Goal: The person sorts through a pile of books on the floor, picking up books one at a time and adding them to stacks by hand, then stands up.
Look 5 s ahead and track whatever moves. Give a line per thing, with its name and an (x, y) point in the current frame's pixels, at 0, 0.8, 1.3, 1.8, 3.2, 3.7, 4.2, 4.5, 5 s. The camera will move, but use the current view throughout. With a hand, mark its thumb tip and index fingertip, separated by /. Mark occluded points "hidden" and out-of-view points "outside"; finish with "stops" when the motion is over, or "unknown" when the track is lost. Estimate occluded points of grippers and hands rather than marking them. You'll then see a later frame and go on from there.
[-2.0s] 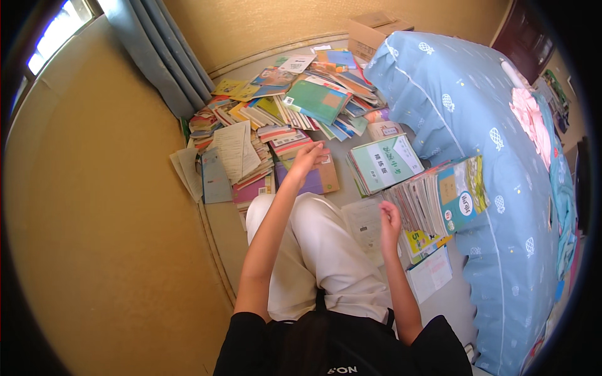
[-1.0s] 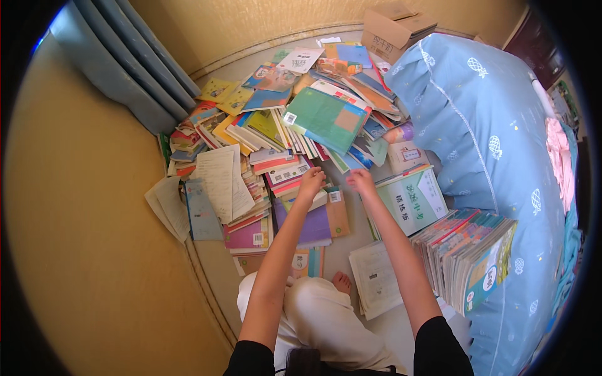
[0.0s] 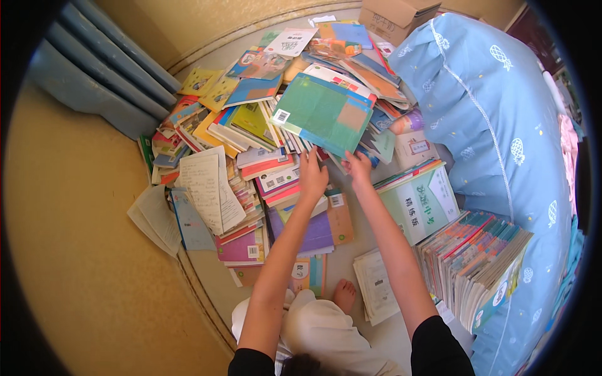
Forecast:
green biology textbook with squirrel cover: (323, 113) (335, 174) (371, 240) (453, 291) (507, 332) (531, 336) hidden hidden (531, 328)
left hand: (326, 168)/(315, 148) (314, 188)/(316, 166) (308, 221)/(320, 200) (368, 291)/(387, 275) (487, 318)/(497, 292) (507, 309)/(516, 293) (495, 366)/(502, 356) (497, 353)/(507, 344) (514, 320)/(518, 307)
right hand: (347, 151)/(350, 150) (360, 187)/(357, 185) (390, 241)/(386, 234) (461, 307)/(448, 291) (481, 336)/(489, 320) (525, 337)/(531, 325) (519, 352)/(514, 346) (512, 361)/(518, 348) (511, 334)/(515, 321)

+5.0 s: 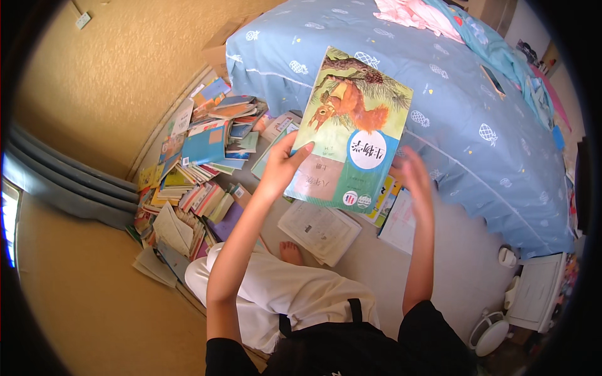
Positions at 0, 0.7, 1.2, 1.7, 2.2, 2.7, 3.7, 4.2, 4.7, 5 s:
green biology textbook with squirrel cover: (350, 130) (362, 144) (362, 143) (361, 145) (359, 145) (357, 141) stops
left hand: (313, 146)/(316, 137) (336, 136)/(334, 124) (336, 137)/(331, 119) (335, 138)/(328, 122) (327, 141)/(322, 128) (305, 146)/(300, 134) (200, 181)/(203, 177) (177, 263)/(186, 263) (162, 345)/(171, 343) (158, 345)/(166, 346)
right hand: (406, 165)/(406, 152) (379, 170)/(383, 162) (379, 171)/(394, 161) (380, 173)/(393, 163) (382, 173)/(389, 166) (383, 180)/(390, 174) (248, 198)/(244, 188) (184, 199)/(180, 187) (59, 171)/(62, 158) (49, 166)/(56, 151)

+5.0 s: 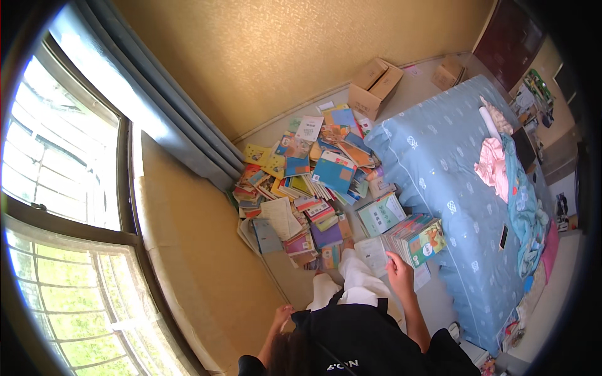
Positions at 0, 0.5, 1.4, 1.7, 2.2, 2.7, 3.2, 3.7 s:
left hand: (290, 307)/(293, 307) (288, 293)/(292, 292) (323, 203)/(323, 204) (326, 202)/(323, 204) (303, 248)/(303, 252) (325, 215)/(327, 216) (321, 215)/(322, 219) (323, 202)/(323, 205)
right hand: (390, 263)/(388, 254) (390, 225)/(387, 218) (427, 167)/(429, 164) (432, 171)/(433, 169) (421, 170)/(424, 164) (421, 168)/(424, 162) (416, 166)/(424, 159) (410, 168)/(418, 162)

